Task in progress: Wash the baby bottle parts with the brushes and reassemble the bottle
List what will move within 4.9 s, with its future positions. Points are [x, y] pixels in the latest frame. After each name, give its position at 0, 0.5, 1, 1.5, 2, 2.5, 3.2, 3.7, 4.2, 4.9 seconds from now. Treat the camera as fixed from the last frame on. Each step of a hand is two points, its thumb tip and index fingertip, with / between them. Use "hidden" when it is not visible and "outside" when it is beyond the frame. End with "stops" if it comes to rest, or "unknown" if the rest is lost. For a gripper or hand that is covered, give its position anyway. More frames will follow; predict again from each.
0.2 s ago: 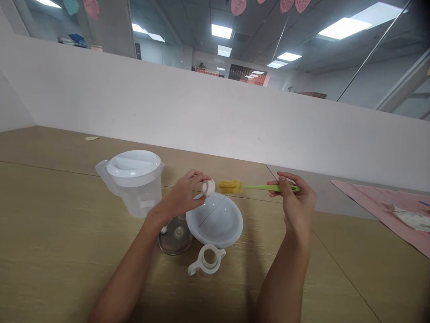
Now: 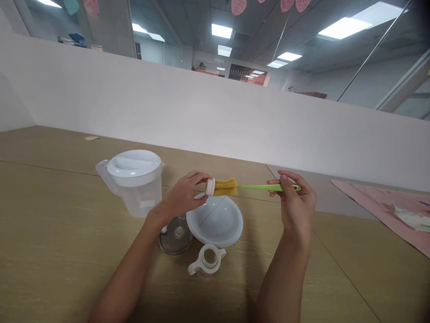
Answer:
yellow sponge brush with green handle: [250, 187] [251, 187] [246, 185] [248, 189] [247, 191] [246, 190] [247, 188] [270, 191] [263, 184] [265, 184]
white screw collar ring: [210, 187] [210, 188] [209, 184] [218, 190] [224, 193] [224, 192] [222, 190] [213, 186] [203, 197] [181, 234]
left hand: [208, 195]/[213, 181] [210, 197]/[212, 179] [208, 193]/[211, 176] [218, 201]/[221, 183] [223, 205]/[227, 187] [223, 204]/[226, 186] [221, 201]/[226, 183] [209, 195]/[219, 172] [203, 204]/[208, 188] [179, 239]/[185, 220]
right hand: [281, 175]/[278, 173] [283, 175]/[280, 173] [277, 173]/[273, 174] [281, 174]/[279, 188] [278, 176]/[279, 191] [275, 175]/[278, 191] [277, 173]/[276, 186] [295, 177]/[292, 183] [300, 174]/[299, 181] [301, 176]/[299, 183]

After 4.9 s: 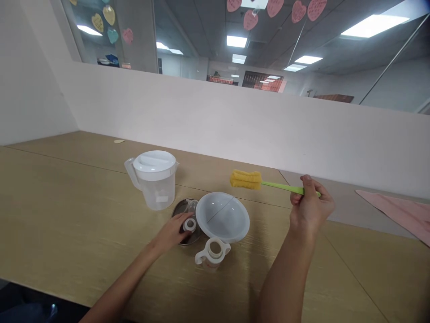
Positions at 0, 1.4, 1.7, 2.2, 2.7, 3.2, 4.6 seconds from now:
yellow sponge brush with green handle: [270, 184] [274, 191] [264, 186] [242, 181] [239, 183] [242, 184] [238, 186]
baby bottle with white handles: [213, 254] [215, 220] [209, 187] [214, 181] [216, 188] stops
left hand: [188, 230]/[194, 214] [224, 235]/[221, 219] [215, 194]/[212, 176] [214, 188]/[213, 172] [218, 194]/[219, 178] [218, 195]/[217, 177] [218, 199]/[217, 181]
right hand: [304, 177]/[304, 184] [315, 176]/[314, 183] [300, 171]/[299, 178] [269, 166]/[267, 172] [261, 168]/[259, 172] [269, 167]/[266, 172] [263, 167]/[259, 169]

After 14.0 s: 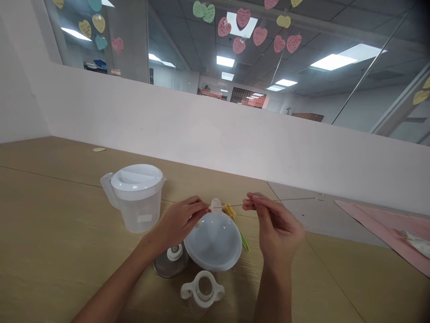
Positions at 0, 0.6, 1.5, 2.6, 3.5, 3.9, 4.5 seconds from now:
straw with disc and weighted ball: [208, 209] [208, 210] [212, 223] [205, 210] [214, 211] [229, 219] [217, 219]
thin wire straw brush: [272, 201] [259, 198] [237, 212] hidden hidden hidden hidden
left hand: [206, 210]/[210, 216] [206, 211]/[210, 217] [214, 224]/[215, 231] [211, 213]/[216, 219] [216, 213]/[216, 223] [217, 216]/[223, 220] [221, 217]/[224, 221]
right hand: [259, 203]/[255, 203] [249, 203]/[242, 201] [265, 207]/[267, 187] [215, 209]/[203, 200] [225, 203]/[222, 207] [238, 198]/[233, 200] [227, 201]/[222, 207]

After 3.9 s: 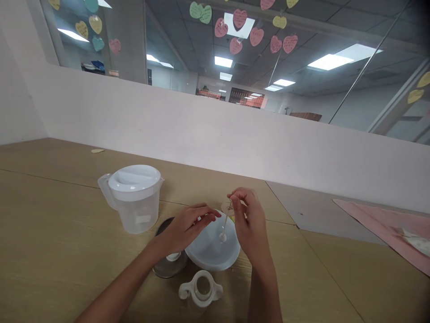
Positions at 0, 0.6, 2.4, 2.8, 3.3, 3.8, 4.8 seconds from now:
straw with disc and weighted ball: [226, 218] [215, 219] [208, 218] [207, 222] [204, 241] [206, 244] [215, 256]
left hand: [214, 215]/[221, 220] [218, 217]/[222, 221] [206, 220]/[204, 232] [206, 222]/[205, 230] [201, 237]/[199, 245] unknown
right hand: [235, 197]/[231, 200] [224, 201]/[219, 207] [314, 210]/[309, 221] [228, 209]/[231, 216] [235, 207]/[235, 214] [229, 206]/[228, 212] [210, 259]/[213, 251]

